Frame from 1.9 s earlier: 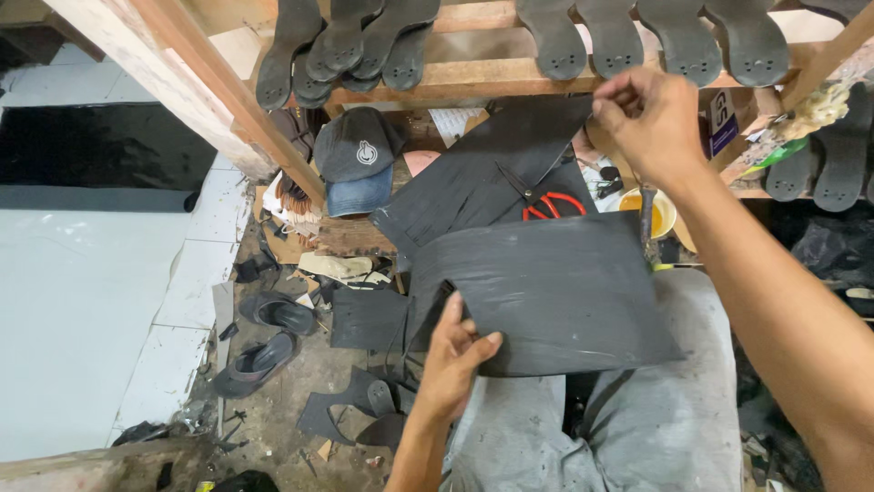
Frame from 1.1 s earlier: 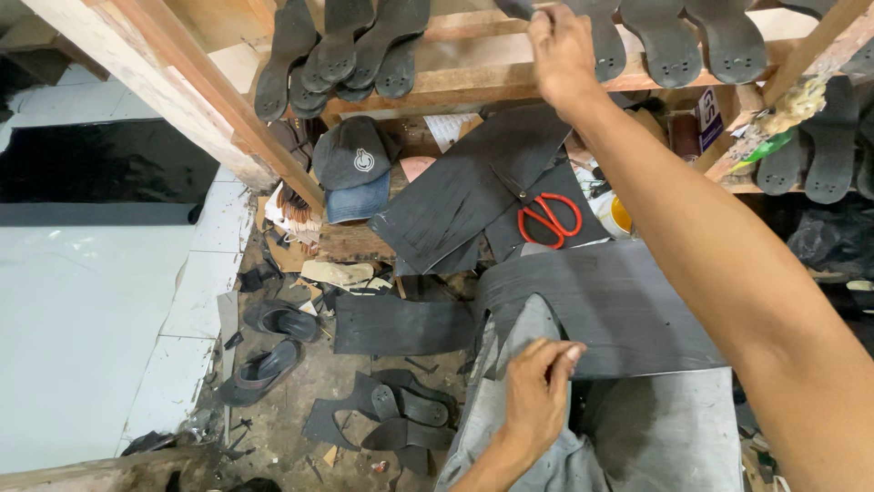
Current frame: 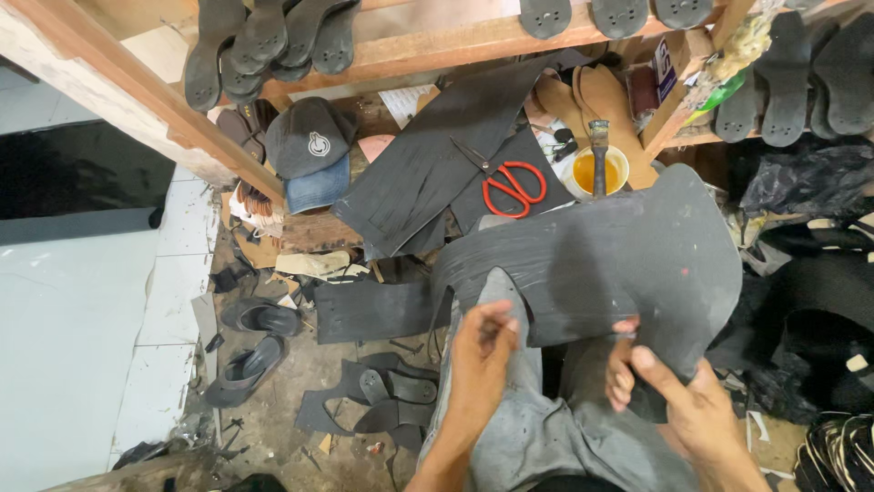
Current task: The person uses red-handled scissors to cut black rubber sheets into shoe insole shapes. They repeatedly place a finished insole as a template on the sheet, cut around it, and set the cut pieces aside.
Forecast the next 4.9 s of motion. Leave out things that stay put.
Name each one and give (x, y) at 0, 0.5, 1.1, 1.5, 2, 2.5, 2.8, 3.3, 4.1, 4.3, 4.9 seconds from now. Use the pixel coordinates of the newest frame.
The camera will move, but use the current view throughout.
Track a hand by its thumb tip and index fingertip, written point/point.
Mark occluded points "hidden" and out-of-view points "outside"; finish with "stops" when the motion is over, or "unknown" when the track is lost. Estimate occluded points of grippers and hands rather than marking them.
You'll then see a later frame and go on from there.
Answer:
red-handled scissors: (500, 179) (500, 179) (500, 179) (500, 179) (500, 179) (500, 179) (500, 179) (503, 175) (559, 236) (580, 350) (548, 363)
large black rubber sheet: (580, 267) (569, 245) (583, 226) (575, 225) (577, 224) (587, 237) (583, 236) (411, 228) (400, 195) (409, 181) (474, 230)
black pointed insole: (690, 280) (624, 303) (577, 312) (573, 310) (570, 312) (564, 325) (558, 328) (440, 332) (440, 302) (447, 286) (495, 311)
left hand: (514, 326)/(508, 304) (551, 280)/(533, 275) (528, 264)/(539, 241) (524, 263)/(534, 241) (524, 261)/(534, 242) (550, 296)/(541, 252) (552, 304)/(553, 293) (404, 305)/(405, 288) (413, 273)/(399, 253) (428, 263)/(411, 241) (489, 279)/(475, 253)
right hand: (640, 361)/(615, 327) (627, 344)/(612, 330) (593, 347)/(582, 346) (590, 345)/(579, 344) (585, 344)/(575, 343) (590, 321)/(582, 310) (577, 317)/(574, 299) (511, 192)/(514, 174) (546, 258)/(555, 263) (589, 346)/(576, 372) (549, 375)/(548, 385)

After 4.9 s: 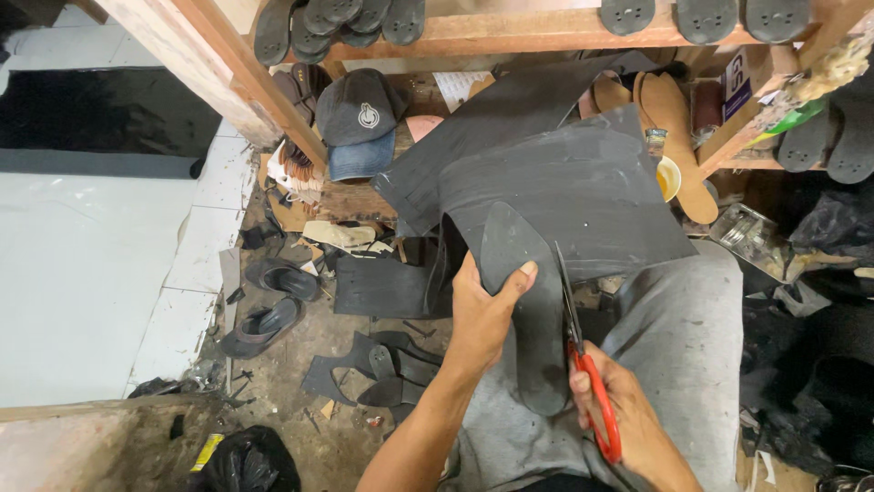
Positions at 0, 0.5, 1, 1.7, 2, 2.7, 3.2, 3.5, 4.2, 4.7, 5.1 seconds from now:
red-handled scissors: (580, 358) (596, 355) (616, 362) (639, 362) (630, 335) (662, 352) (629, 361) (615, 344) (629, 351) stops
large black rubber sheet: (567, 198) (601, 220) (645, 258) (637, 260) (654, 278) (693, 294) (669, 316) (644, 311) (576, 349) (565, 349) (560, 356)
black pointed insole: (530, 301) (545, 301) (540, 316) (542, 321) (541, 330) (542, 290) (514, 285) (503, 282) (512, 236) (520, 243) (525, 233)
left hand: (530, 268)/(518, 241) (539, 266)/(540, 245) (555, 279)/(556, 260) (563, 296)/(560, 262) (561, 309)/(557, 269) (550, 284)/(540, 283) (539, 288)/(533, 272) (547, 287)/(541, 269) (550, 264)/(553, 245) (552, 274)/(547, 254) (550, 266)/(546, 246)
right hand: (575, 372)/(569, 384) (600, 365)/(575, 383) (611, 364)/(595, 395) (652, 359)/(591, 384) (639, 336)/(582, 363) (662, 347)/(641, 391) (641, 363)/(591, 387) (621, 351)/(569, 356) (611, 359)/(610, 386) (607, 361)/(580, 368) (613, 361)/(598, 381)

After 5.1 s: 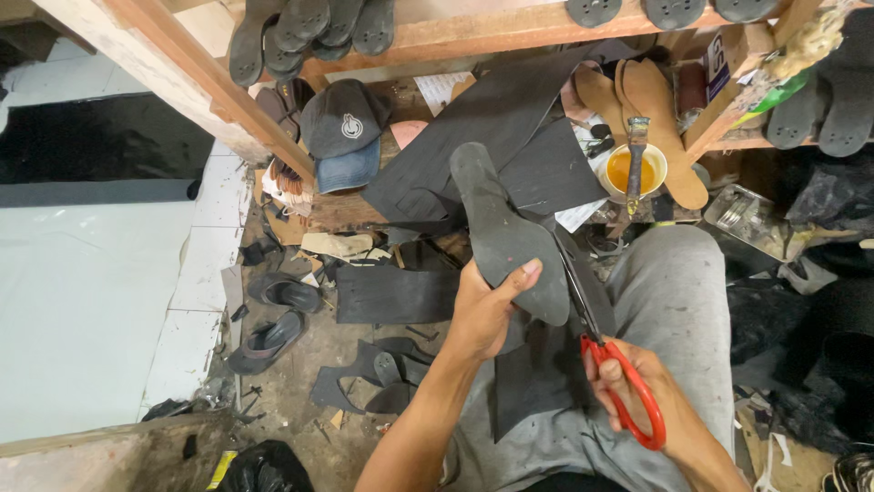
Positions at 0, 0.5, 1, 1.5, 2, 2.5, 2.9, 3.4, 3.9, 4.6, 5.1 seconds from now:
red-handled scissors: (601, 351) (615, 355) (612, 356) (611, 358) (602, 352) (621, 346) (730, 361) (633, 328) (677, 290) (638, 292) (607, 261)
black pointed insole: (505, 235) (522, 232) (524, 230) (520, 228) (519, 225) (520, 224) (533, 247) (588, 348) (572, 342) (389, 389) (396, 403)
left hand: (532, 266)/(528, 247) (540, 283)/(542, 260) (536, 284)/(540, 260) (529, 285)/(534, 261) (533, 276)/(536, 255) (537, 272)/(543, 244) (554, 293)/(554, 268) (543, 294)/(573, 269) (551, 319)/(560, 311) (370, 374)/(341, 375) (529, 373)/(522, 313)
right hand: (603, 358)/(592, 378) (616, 361)/(609, 381) (612, 363)/(601, 381) (601, 366)/(602, 385) (593, 359)/(597, 380) (655, 337)/(607, 381) (783, 338)/(726, 417) (602, 357)/(605, 358) (595, 316)/(618, 294) (601, 306)/(598, 307) (580, 263)/(586, 274)

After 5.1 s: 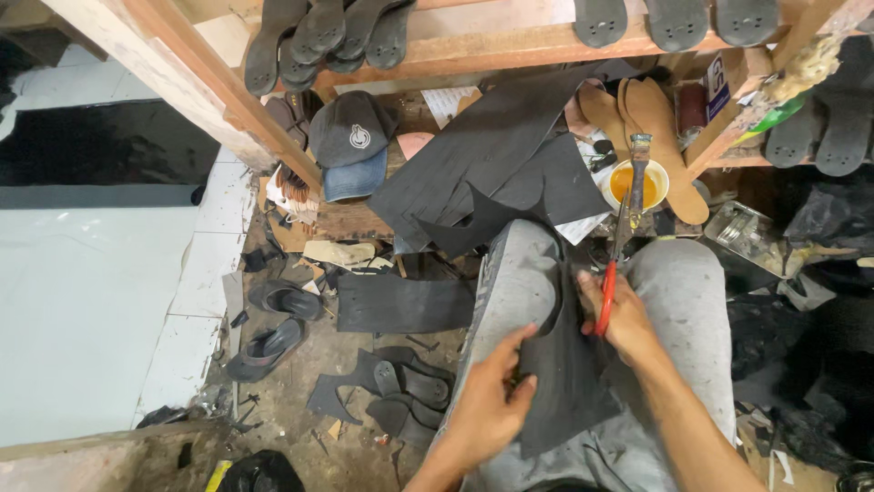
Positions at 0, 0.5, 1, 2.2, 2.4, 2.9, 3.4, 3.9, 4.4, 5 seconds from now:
red-handled scissors: (610, 273) (678, 246) (777, 284) (675, 362) (597, 409) (620, 359) (606, 351) (582, 326) (574, 326) (517, 369)
large black rubber sheet: (563, 362) (527, 290) (657, 304) hidden hidden hidden hidden hidden hidden hidden
notched black rubber sheet: (553, 184) (553, 184) (553, 184) (564, 223) (567, 235) (650, 241) (634, 242) (579, 227) (658, 276) (658, 276)
small black rubber piece: hidden hidden hidden hidden hidden hidden hidden hidden (437, 249) (558, 231)
long black rubber sheet: (474, 148) (474, 148) (480, 137) (459, 124) stops
left hand: (535, 383)/(528, 323) (477, 300)/(472, 269) (439, 222)/(425, 193) (544, 266)/(523, 242) (537, 267)/(520, 248) (539, 281)/(536, 268) (527, 285)/(522, 273) (516, 288)/(508, 272) (464, 279)/(477, 271) (525, 279)/(531, 267)
right hand: (584, 274)/(589, 286) (622, 259)/(639, 247) (731, 340)/(722, 304) (633, 368)/(628, 392) (603, 415)/(580, 432) (619, 366)/(578, 369) (606, 358)/(576, 387) (593, 334)/(553, 358) (625, 318)/(597, 378) (536, 363)/(524, 417)

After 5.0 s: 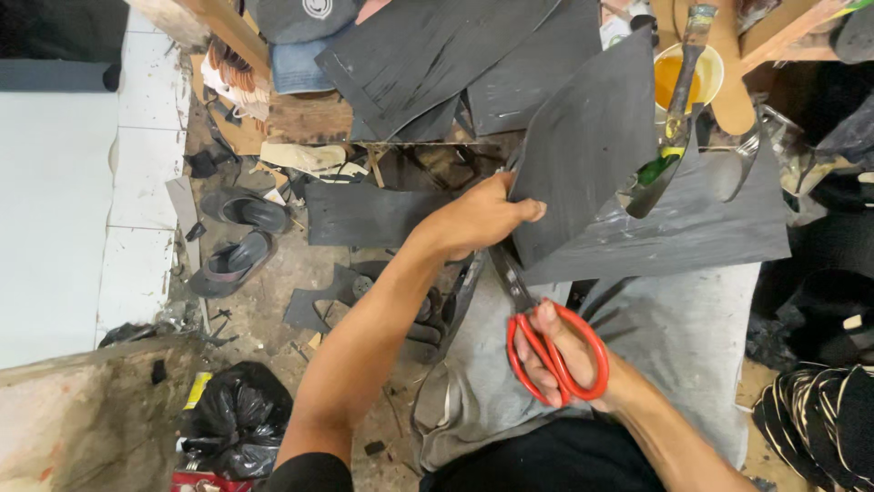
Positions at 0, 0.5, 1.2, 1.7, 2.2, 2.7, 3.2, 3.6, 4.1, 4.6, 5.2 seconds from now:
red-handled scissors: (533, 321) (767, 161) (583, 42) (639, 38) (639, 38) (639, 38) (639, 38) (639, 38) hidden hidden hidden
black pointed insole: hidden hidden hidden hidden hidden (651, 205) (837, 148) (736, 201) (626, 221) (615, 220) (609, 220)
small black rubber piece: (587, 144) (520, 146) (474, 159) (514, 167) (511, 151) (503, 93) (533, 141) (506, 96) (584, 69) (588, 69) (582, 87)
left hand: (540, 205)/(544, 189) (509, 207)/(505, 188) (474, 209)/(473, 184) (490, 208)/(475, 172) (487, 191)/(477, 158) (522, 166)/(520, 141) (520, 224)/(547, 196) (483, 175)/(507, 164) (513, 168)/(547, 157) (511, 165)/(543, 154) (506, 163)/(540, 161)
right hand: (548, 307)/(527, 360) (748, 189)/(696, 233) (562, 49)/(583, 41) unknown

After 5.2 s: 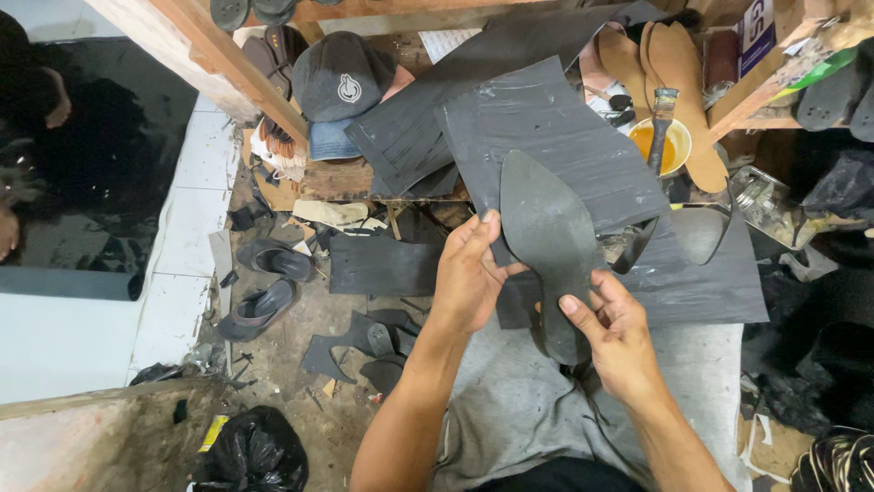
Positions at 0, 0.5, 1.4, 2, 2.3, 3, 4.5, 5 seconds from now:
red-handled scissors: hidden hidden (544, 127) (586, 106) (660, 227) (616, 366) (637, 340) (652, 332)
black pointed insole: (553, 250) (563, 272) (491, 300) (501, 311) (511, 304) (549, 273) (555, 275) (572, 275)
small black rubber piece: (549, 153) (584, 183) (493, 212) (508, 213) (504, 198) (569, 180) (621, 195) (644, 197)
left hand: (491, 213)/(520, 211) (546, 258)/(547, 235) (472, 256)/(472, 248) (476, 251)/(480, 237) (483, 241)/(483, 224) (543, 232)/(538, 222) (570, 229)/(568, 203) (586, 229)/(584, 210)
right hand: (563, 301)/(562, 277) (595, 267)/(596, 244) (553, 157)/(570, 138) (572, 132)/(589, 134) (623, 269)/(631, 265) (595, 385)/(597, 387) (632, 359)/(600, 371) (625, 342)/(600, 364)

